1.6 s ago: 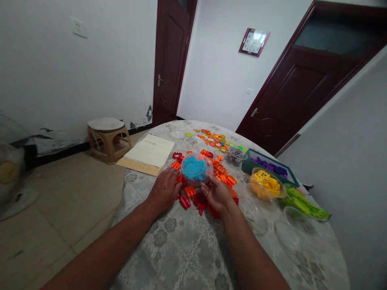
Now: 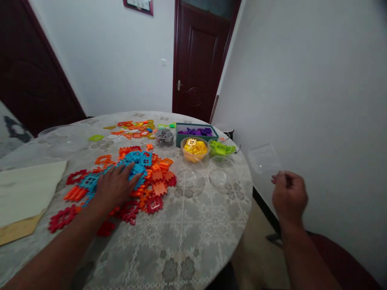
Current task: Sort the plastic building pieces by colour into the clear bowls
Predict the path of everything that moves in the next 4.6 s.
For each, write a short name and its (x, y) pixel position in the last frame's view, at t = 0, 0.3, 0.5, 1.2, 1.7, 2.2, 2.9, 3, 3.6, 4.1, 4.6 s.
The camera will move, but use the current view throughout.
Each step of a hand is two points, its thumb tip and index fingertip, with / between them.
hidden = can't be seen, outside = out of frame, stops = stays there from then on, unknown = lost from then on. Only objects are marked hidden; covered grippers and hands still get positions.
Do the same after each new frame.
clear bowl for blue pieces: (265, 160) (248, 166) stops
clear bowl for grey pieces: (164, 136) (164, 136) (164, 136) (164, 136) (164, 136) (164, 136) (164, 136) (164, 136) (163, 138) (150, 137) (119, 170)
pile of plastic building pieces: hidden (117, 186) (123, 186) (121, 189) (119, 193) (126, 192) (123, 191) (123, 190) (118, 192) (114, 194) (117, 204)
right hand: (278, 173)/(279, 172) (256, 172)/(256, 171) (247, 173)/(247, 172) (194, 155)/(190, 152) (153, 152)/(149, 149) (128, 166)/(118, 159) (137, 169)/(134, 164) (138, 165)/(131, 159) (158, 143)/(162, 143) (150, 142)/(152, 142) (125, 171)/(127, 171)

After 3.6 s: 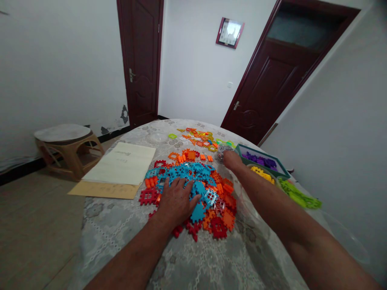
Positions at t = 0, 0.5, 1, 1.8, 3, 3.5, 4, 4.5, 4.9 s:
clear bowl for grey pieces: (224, 153) (218, 149) (193, 171) (255, 178) (294, 197) (289, 197) (294, 197) (297, 196) (298, 197)
pile of plastic building pieces: (190, 192) (190, 193) (191, 202) (192, 193) hidden (193, 191) stops
left hand: (199, 196)/(195, 184) (187, 181)/(188, 174) (167, 169)/(172, 161) (198, 191)/(198, 181) unknown
right hand: (223, 157)/(224, 158) (224, 156)/(224, 156) (206, 177)/(207, 177) (262, 207)/(257, 201) (293, 229)/(295, 225) (291, 230)/(291, 226) (293, 228)/(294, 225) (292, 226)/(295, 224) (292, 225)/(293, 222)

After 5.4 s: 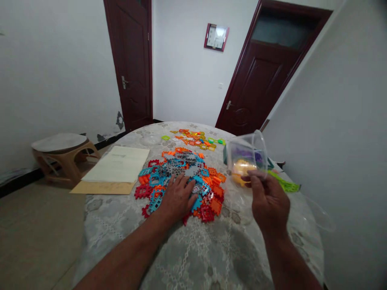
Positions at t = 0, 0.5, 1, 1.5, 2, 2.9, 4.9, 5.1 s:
clear bowl for grey pieces: (246, 158) (215, 149) (212, 152) (216, 155) stops
clear bowl for yellow pieces: (244, 172) (244, 172) (244, 172) (244, 172) (244, 172) (245, 172) (227, 136) (247, 142)
empty clear bowl: hidden (238, 204) (238, 204) (238, 204) (244, 207) (246, 217) stops
left hand: (197, 196)/(197, 184) (196, 192)/(195, 183) (195, 190)/(194, 183) (197, 189)/(195, 184) (195, 188)/(195, 184) (194, 187)/(193, 183) (168, 170)/(171, 167) (173, 172)/(172, 168)
right hand: (252, 177)/(249, 174) (216, 150)/(216, 153) (218, 153)/(217, 151) (238, 203)/(238, 194) (249, 222)/(246, 223) (256, 183)/(256, 184) (237, 151)/(237, 153) (258, 157)/(257, 159)

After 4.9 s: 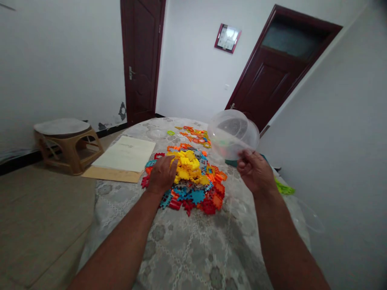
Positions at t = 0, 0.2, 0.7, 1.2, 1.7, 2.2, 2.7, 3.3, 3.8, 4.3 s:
clear bowl for yellow pieces: (233, 136) (251, 144) (243, 174) (247, 174) stops
left hand: (175, 163)/(177, 160) (179, 165)/(177, 161) (183, 167)/(181, 161) (188, 172)/(187, 163) (200, 168)/(196, 158) (205, 174)/(202, 166) (194, 184)/(192, 173) (193, 173)/(191, 165) (199, 175)/(197, 166) (195, 176)/(193, 168)
right hand: (245, 150)/(244, 152) (261, 158)/(259, 160) (252, 178)/(252, 182) (263, 178)/(257, 175) (201, 234)/(195, 231) (200, 235)/(196, 233) (199, 233)/(195, 233) (201, 232)/(196, 231) (199, 233)/(195, 232) (196, 229)/(193, 223)

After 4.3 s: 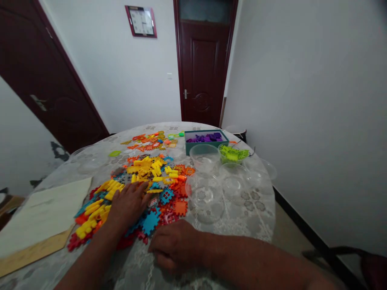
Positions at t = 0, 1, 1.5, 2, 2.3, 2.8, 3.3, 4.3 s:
clear bowl for green pieces: (231, 155) (231, 155) (231, 155) (229, 156) (229, 156) (230, 156) (231, 150) (102, 198)
pile of plastic building pieces: (134, 197) (124, 205) stops
left hand: (149, 193)/(148, 184) (155, 203)/(161, 200) (151, 201)/(155, 196) (151, 201)/(154, 197) (150, 201)/(154, 197) (149, 202)/(154, 200) (132, 198)/(138, 194) (63, 204)/(92, 193)
right hand: (155, 260)/(152, 255) (210, 166)/(208, 166) (214, 163)/(210, 159) (242, 159)/(241, 159) (241, 162)/(240, 161) (239, 160)/(242, 161) (241, 155)/(244, 156) (122, 195)/(133, 193)

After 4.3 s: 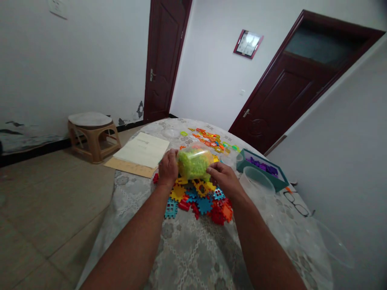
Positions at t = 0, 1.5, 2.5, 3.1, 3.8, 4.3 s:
clear bowl for green pieces: (196, 162) (293, 191) stops
pile of plastic building pieces: (195, 190) (201, 176) stops
left hand: (171, 150)/(180, 153) (195, 163)/(195, 161) (202, 169)/(201, 165) (210, 166)/(206, 163) (216, 171)/(216, 164) (204, 182)/(203, 172)
right hand: (206, 168)/(208, 172) (306, 203)/(305, 205) (237, 219)/(231, 205) (202, 210)/(206, 190) (205, 208)/(207, 189) (208, 199)/(210, 185)

